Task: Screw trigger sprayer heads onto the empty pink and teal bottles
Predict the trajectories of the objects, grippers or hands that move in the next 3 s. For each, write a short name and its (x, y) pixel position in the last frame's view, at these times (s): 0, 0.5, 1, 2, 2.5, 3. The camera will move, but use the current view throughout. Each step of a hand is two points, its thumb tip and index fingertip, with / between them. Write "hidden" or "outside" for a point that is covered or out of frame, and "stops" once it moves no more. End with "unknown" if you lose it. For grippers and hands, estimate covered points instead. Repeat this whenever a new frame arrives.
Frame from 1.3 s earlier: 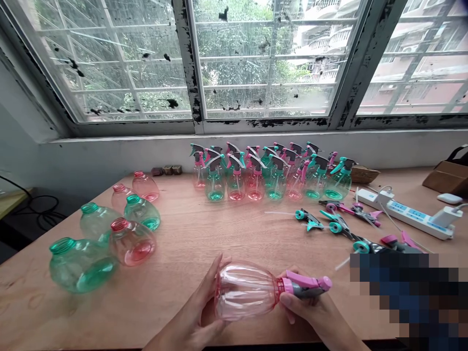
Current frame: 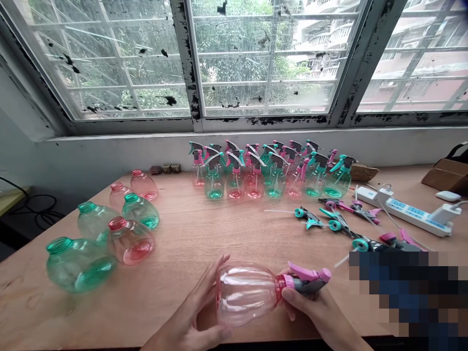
translucent pink bottle: (247, 294) (249, 296) (239, 304) (242, 307) (243, 309) (230, 291)
pink and grey trigger sprayer head: (306, 280) (306, 279) (308, 305) (321, 313) (309, 286) (291, 300)
left hand: (227, 326)/(224, 260) (229, 331)/(226, 262) (216, 339)/(221, 259) (210, 338)/(217, 262) outside/(223, 286) (224, 304)/(220, 260)
right hand: (283, 287)/(277, 285) (283, 289)/(279, 296) (277, 316)/(275, 296) (286, 319)/(279, 294) (291, 299)/(272, 285) (308, 344)/(284, 263)

